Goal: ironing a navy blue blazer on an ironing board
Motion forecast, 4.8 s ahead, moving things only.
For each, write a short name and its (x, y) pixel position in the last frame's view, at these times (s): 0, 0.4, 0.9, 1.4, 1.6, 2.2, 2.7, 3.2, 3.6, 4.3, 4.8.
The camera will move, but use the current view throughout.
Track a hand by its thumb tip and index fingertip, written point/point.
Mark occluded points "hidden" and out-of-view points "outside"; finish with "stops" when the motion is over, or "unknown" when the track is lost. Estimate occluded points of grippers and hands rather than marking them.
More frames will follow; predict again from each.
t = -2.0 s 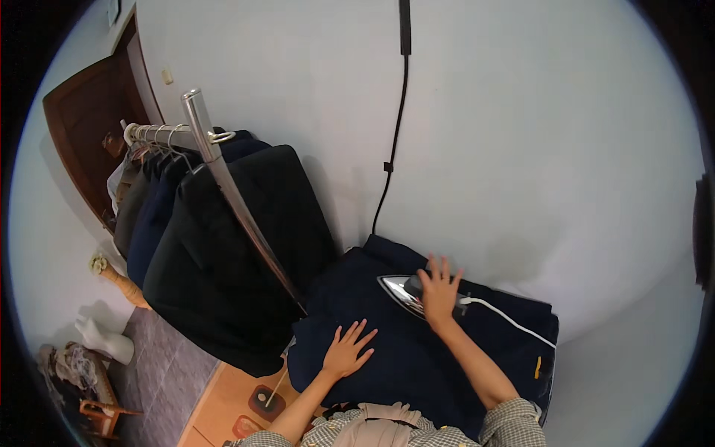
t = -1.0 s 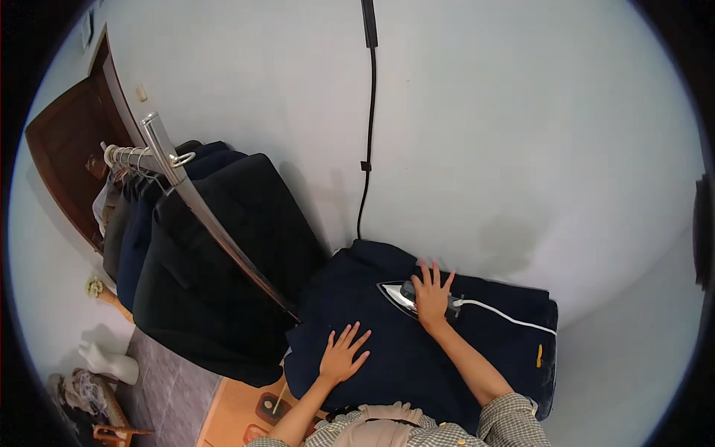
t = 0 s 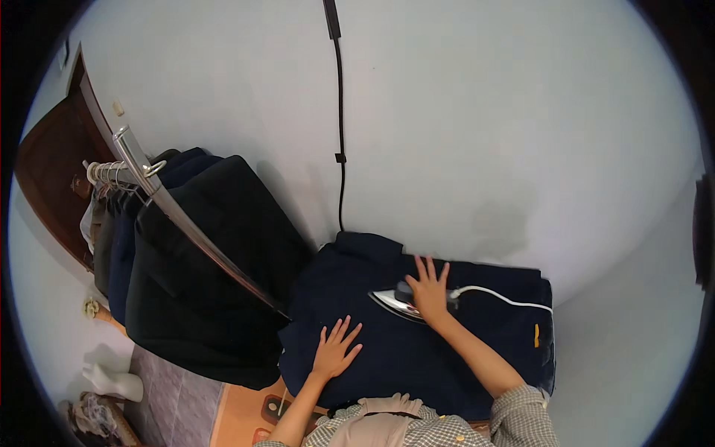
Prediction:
silver and grey clothes iron: (413, 301) (392, 309) (361, 310) (439, 317) (395, 310) (390, 313) (446, 315) (392, 311) (487, 316) (416, 317) (527, 321)
left hand: (360, 347)/(360, 324) (344, 338)/(325, 317) (334, 334)/(315, 316) stops
right hand: (412, 288)/(407, 278) (390, 303)/(386, 290) (346, 300)/(345, 293) (439, 312)/(437, 296) (393, 299)/(391, 291) (386, 301)/(383, 293) (445, 309)/(443, 296) (382, 299)/(379, 291) (492, 302)/(489, 295) (406, 309)/(401, 303) (529, 314)/(530, 301)

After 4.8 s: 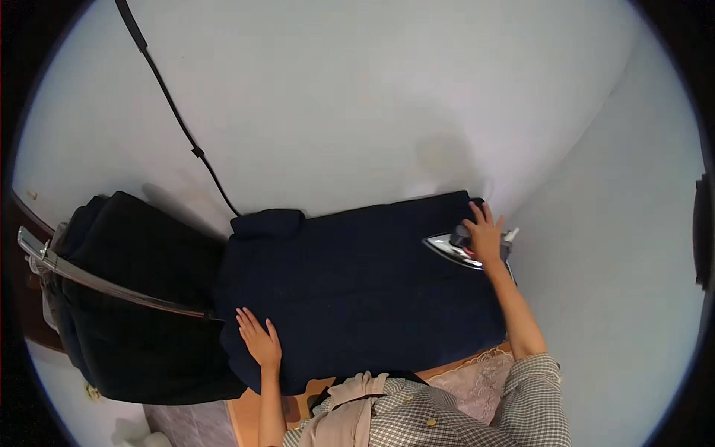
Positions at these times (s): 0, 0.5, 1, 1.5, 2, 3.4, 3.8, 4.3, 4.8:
silver and grey clothes iron: (468, 248) (492, 295) (400, 312) (453, 296) (495, 314) (492, 305) (505, 293) (402, 320) (504, 293)
navy blue blazer: (357, 291) (357, 291) (357, 291) (357, 291) (351, 282) (373, 311) stops
left hand: (265, 322)/(245, 307) (279, 307)/(276, 303) (276, 300)/(270, 301) (274, 297)/(269, 295) (447, 279)/(450, 264) (241, 301)/(230, 295) (275, 321)/(266, 299) (274, 338)/(259, 312) (271, 335)/(260, 311)
right hand: (468, 240)/(463, 226) (498, 286)/(489, 277) (388, 300)/(384, 297) (456, 295)/(455, 281) (512, 307)/(504, 296) (498, 292)/(491, 288) (508, 281)/(506, 273) (396, 304)/(390, 300) (507, 284)/(507, 272)

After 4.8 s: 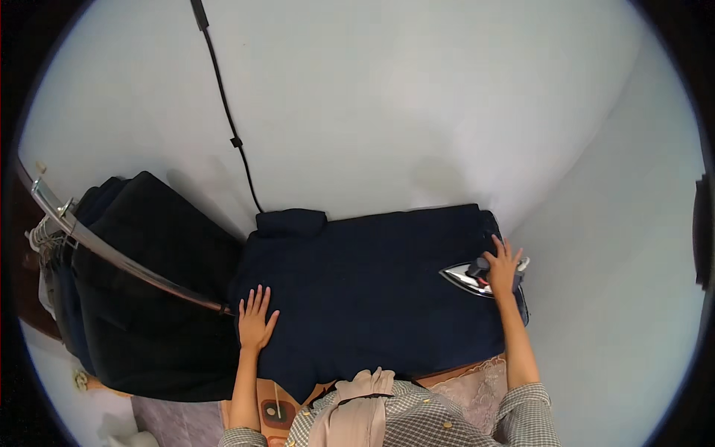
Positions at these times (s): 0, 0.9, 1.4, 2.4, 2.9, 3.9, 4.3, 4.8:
silver and grey clothes iron: (481, 276) (407, 295) (451, 283) (421, 287) (342, 300) (347, 315) (437, 327) (366, 338)
left hand: (276, 311)/(266, 289) (304, 317)/(289, 294) (297, 316)/(280, 296) (286, 312)/(270, 294) stops
right hand: (485, 269)/(483, 257) (407, 292)/(399, 275) (452, 286)/(449, 264) (421, 278)/(417, 262) (336, 289)/(332, 282) (350, 310)/(339, 292) (438, 331)/(437, 310) (358, 328)/(353, 323)

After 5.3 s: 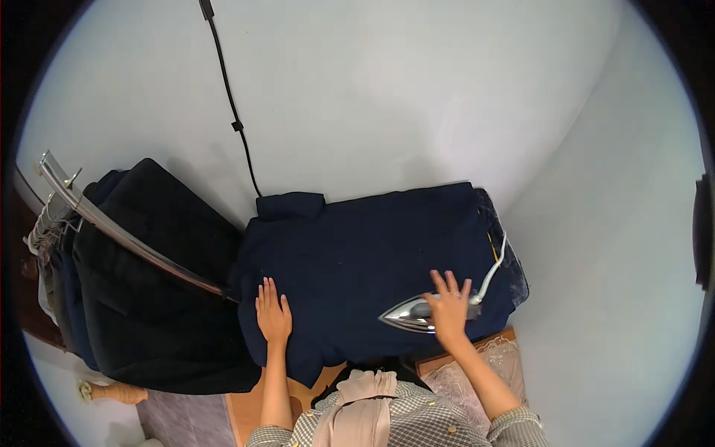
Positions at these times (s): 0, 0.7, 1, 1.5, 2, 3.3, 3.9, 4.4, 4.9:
silver and grey clothes iron: (429, 313) (380, 334) (422, 322) (461, 311) (401, 333) (388, 296) (356, 286) (307, 305) (359, 300)
right hand: (429, 311)/(424, 297) (371, 330)/(361, 322) (418, 319)/(411, 311) (461, 312)/(455, 294) (392, 333)/(386, 327) (387, 283)/(381, 281) (353, 272)/(346, 268) (300, 295)/(291, 285) (362, 289)/(352, 281)

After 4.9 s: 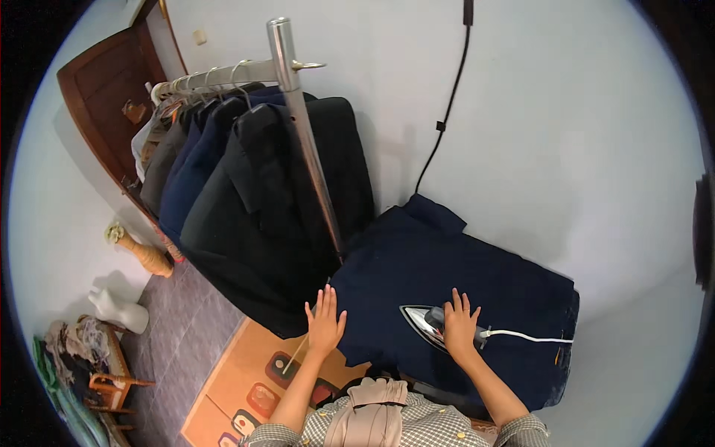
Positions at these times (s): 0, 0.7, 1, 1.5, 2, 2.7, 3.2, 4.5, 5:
silver and grey clothes iron: (442, 327) (380, 318) (415, 340) (404, 339) (405, 339) (444, 341) (438, 336) (492, 329) (488, 326)
left hand: (344, 312)/(331, 289) (334, 317)/(321, 297) (331, 320)/(319, 299) (330, 320)/(325, 299) (334, 319)/(323, 299) (370, 312)/(374, 289) (369, 304)/(370, 283) stops
right hand: (450, 320)/(446, 309) (383, 302)/(383, 293) (420, 333)/(421, 317) (407, 330)/(407, 316) (405, 328)/(406, 320) (444, 324)/(446, 319) (439, 324)/(435, 310) (489, 316)/(490, 308) (488, 318)/(486, 305)

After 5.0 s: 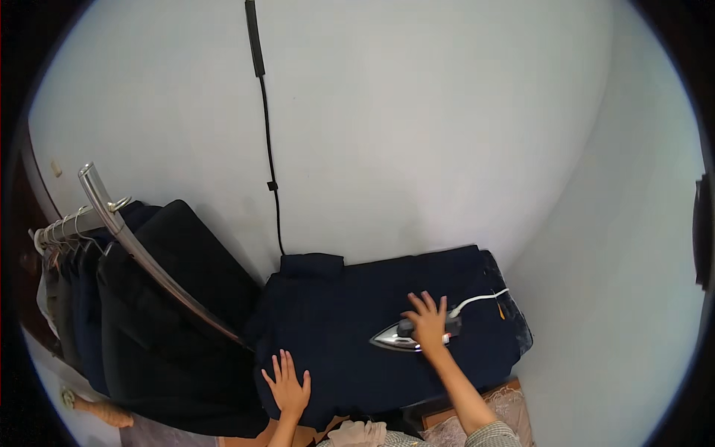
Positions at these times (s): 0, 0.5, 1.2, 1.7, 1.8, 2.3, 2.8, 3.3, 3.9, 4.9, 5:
silver and grey clothes iron: (416, 333) (405, 333) (515, 279) (512, 272) (517, 274) (519, 274) (512, 262) stops
right hand: (414, 323)/(405, 315) (394, 324)/(388, 318) (517, 277)/(528, 261) (510, 272)/(526, 256) (512, 275)/(528, 259) (515, 281)/(532, 263) (531, 280)/(546, 265) (440, 341)/(432, 338) (359, 391)/(365, 386) (370, 389)/(375, 382) (381, 392)/(385, 385)

